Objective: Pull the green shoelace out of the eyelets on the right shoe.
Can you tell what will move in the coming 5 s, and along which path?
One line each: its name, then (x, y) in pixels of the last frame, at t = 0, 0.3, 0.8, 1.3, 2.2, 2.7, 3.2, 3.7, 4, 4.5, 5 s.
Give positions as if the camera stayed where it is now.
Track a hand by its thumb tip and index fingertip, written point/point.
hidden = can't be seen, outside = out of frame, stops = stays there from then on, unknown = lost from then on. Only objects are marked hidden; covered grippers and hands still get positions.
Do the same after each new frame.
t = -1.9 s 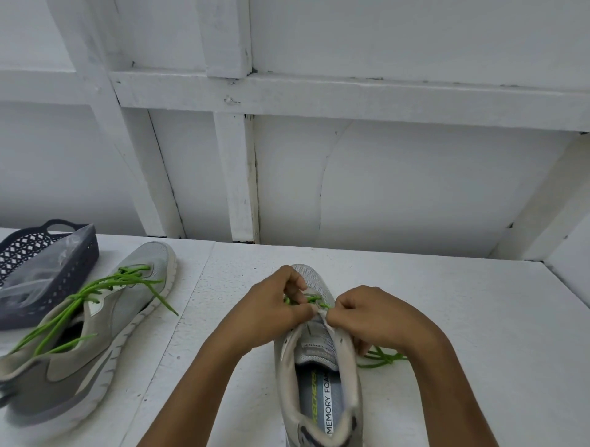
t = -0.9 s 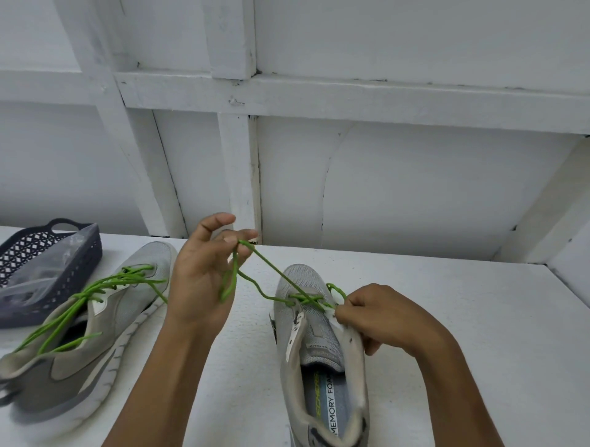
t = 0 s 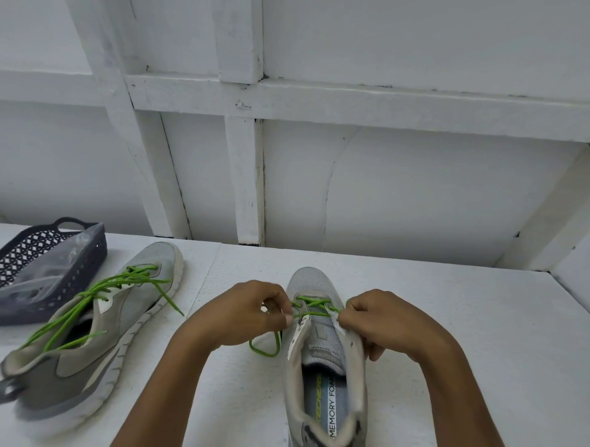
green shoelace: (309, 305) (303, 299) (289, 309) (288, 306) (317, 301) (318, 301) (328, 298) (335, 297) (339, 301) (333, 302) (344, 300)
left hand: (293, 317)/(292, 315) (288, 274)/(289, 280) (274, 274)/(277, 273) (258, 244)/(260, 251) (325, 312)/(319, 282) (288, 311)/(301, 281) (287, 310)/(302, 285) (286, 309)/(305, 288) (289, 309)/(308, 290) stops
right hand: (340, 316)/(353, 331) (342, 317)/(353, 331) (348, 319)/(360, 335) (351, 320)/(362, 336) (332, 309)/(323, 295) (335, 312)/(328, 309) (345, 266)/(346, 300) (341, 297)/(333, 276) (316, 302)/(315, 306) (332, 276)/(329, 288) (320, 300)/(326, 309)

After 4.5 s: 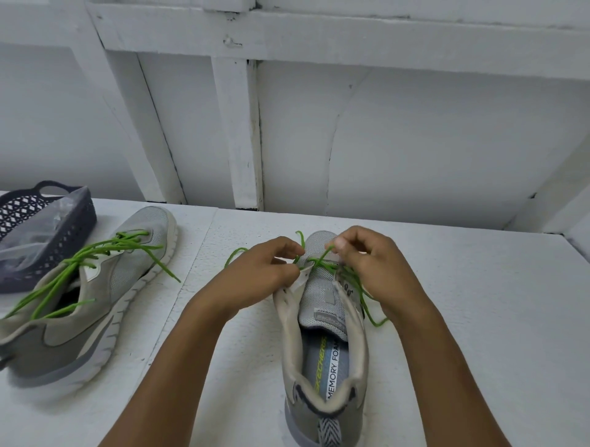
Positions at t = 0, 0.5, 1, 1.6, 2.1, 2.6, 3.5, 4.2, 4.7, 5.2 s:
green shoelace: (336, 267) (349, 265) (352, 279) (350, 277) (362, 284) (370, 297) (378, 317) (384, 324) stops
left hand: (291, 273)/(309, 255) (294, 275)/(310, 256) (298, 274)/(308, 256) (294, 275)/(309, 257) (292, 274)/(306, 255) (295, 275)/(306, 255) (309, 265)/(325, 252) (331, 259)/(331, 260) (310, 241)/(315, 236) (327, 245)/(329, 249)
right hand: (336, 240)/(332, 253) (323, 265)/(329, 274) (351, 224)/(352, 237) (332, 273)/(351, 286) (363, 218)/(363, 240) (327, 261)/(344, 286) (334, 280)/(351, 288) (348, 281)/(352, 292) (345, 280)/(349, 291) (350, 281)/(353, 292)

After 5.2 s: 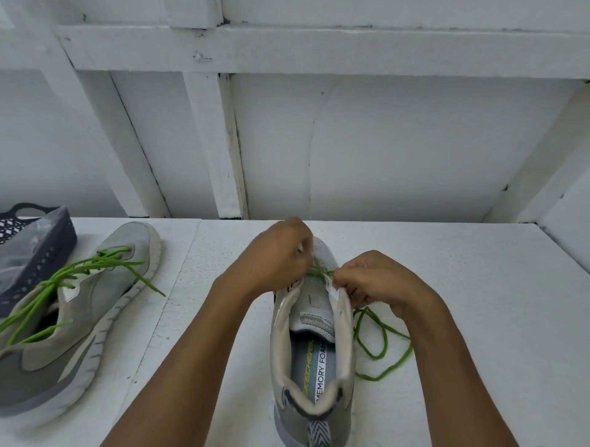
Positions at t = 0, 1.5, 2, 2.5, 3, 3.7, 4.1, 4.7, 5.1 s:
green shoelace: (369, 324) (364, 317) (367, 317) (294, 271) (312, 274) (284, 269) (305, 273) (304, 271) (271, 294)
left hand: (308, 249)/(311, 252) (286, 218)/(278, 225) (304, 270)/(307, 275) (286, 218)/(286, 230) (305, 274)/(302, 276) (267, 210)/(260, 221) (294, 274)/(286, 282) (287, 264)/(280, 254) (289, 258)/(286, 267)
right hand: (333, 283)/(336, 294) (330, 281)/(333, 295) (328, 283)/(333, 295) (330, 282)/(334, 294) (329, 284)/(333, 293) (330, 283)/(332, 294) (331, 283)/(334, 294) (315, 263)/(319, 255) (315, 276)/(298, 255)

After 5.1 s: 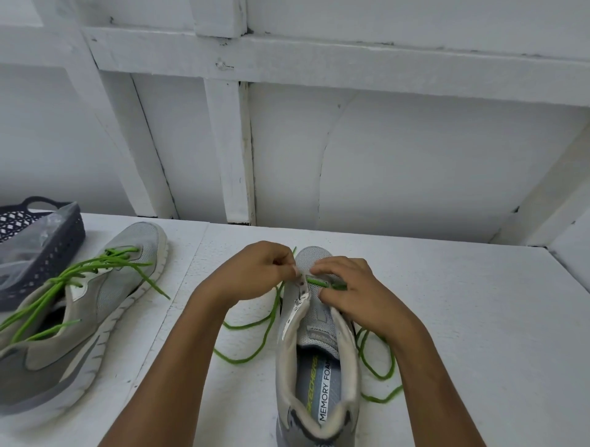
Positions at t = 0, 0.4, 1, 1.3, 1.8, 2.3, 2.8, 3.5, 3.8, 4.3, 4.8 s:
green shoelace: (277, 304) (260, 291) (255, 295) (249, 298) (253, 292) (255, 319) (253, 306) (247, 304) (256, 326) (240, 324) (242, 323)
left hand: (297, 269)/(293, 278) (277, 218)/(271, 233) (293, 237)/(289, 244) (262, 203)/(256, 216) (294, 239)/(294, 247) (296, 281)/(291, 284) (294, 240)/(283, 249) (280, 225)/(269, 232) (292, 284)/(285, 287) (254, 282)/(249, 288) (278, 258)/(275, 264)
right hand: (322, 289)/(306, 266) (321, 293)/(306, 268) (321, 291)/(307, 266) (321, 291)/(307, 267) (322, 291)/(308, 265) (323, 291)/(308, 266) (322, 290)/(308, 266) (322, 292)/(308, 266) (322, 291)/(309, 267) (323, 292)/(310, 269) (314, 262)/(302, 246)

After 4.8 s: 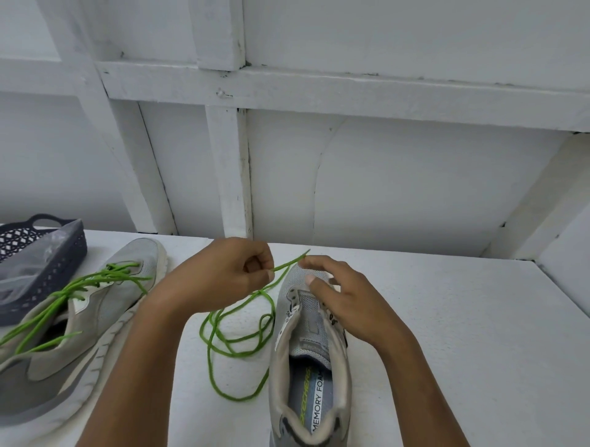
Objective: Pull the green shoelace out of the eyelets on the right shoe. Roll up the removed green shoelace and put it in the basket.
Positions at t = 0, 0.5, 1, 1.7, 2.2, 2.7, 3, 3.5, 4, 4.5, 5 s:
green shoelace: (238, 334) (236, 339) (234, 343) (206, 352) (137, 379) (235, 364) (251, 436) outside outside outside outside
left hand: (273, 270)/(270, 277) (269, 276)/(273, 279) (254, 244)/(263, 243) (211, 260)/(219, 262) (139, 302)/(139, 309) outside (205, 334)/(215, 331) outside outside outside outside
right hand: (307, 275)/(296, 260) (287, 277)/(276, 288) (281, 294)/(269, 273) (262, 302)/(206, 311) (184, 318)/(133, 373) (275, 350)/(232, 334) (304, 365)/(218, 425) (399, 421)/(314, 441) outside/(416, 430) outside outside

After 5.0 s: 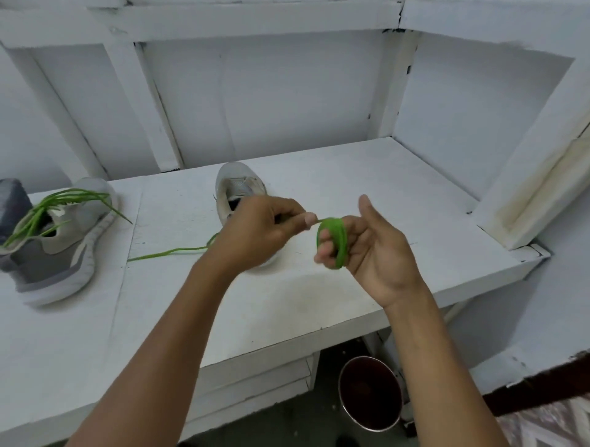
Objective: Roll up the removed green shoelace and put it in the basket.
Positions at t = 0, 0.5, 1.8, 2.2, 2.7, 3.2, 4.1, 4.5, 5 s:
green shoelace: (335, 241) (338, 254) (361, 251) (373, 216) (408, 230) (470, 272) (466, 320) (427, 360) hidden
left hand: (314, 217)/(309, 228) (316, 206)/(310, 215) (340, 204)/(336, 216) (358, 243)/(357, 260) (400, 252)/(390, 259) (457, 289)/(444, 294) (453, 325)/(450, 322) (424, 363)/(415, 355) (432, 331)/(442, 319)
right hand: (359, 196)/(314, 235) (361, 208)/(321, 251) (378, 203)/(345, 248) (403, 206)/(370, 195) (407, 234)/(402, 216) (465, 280)/(461, 264) (480, 325)/(487, 314) (445, 377)/(441, 369) (481, 316)/(468, 309)

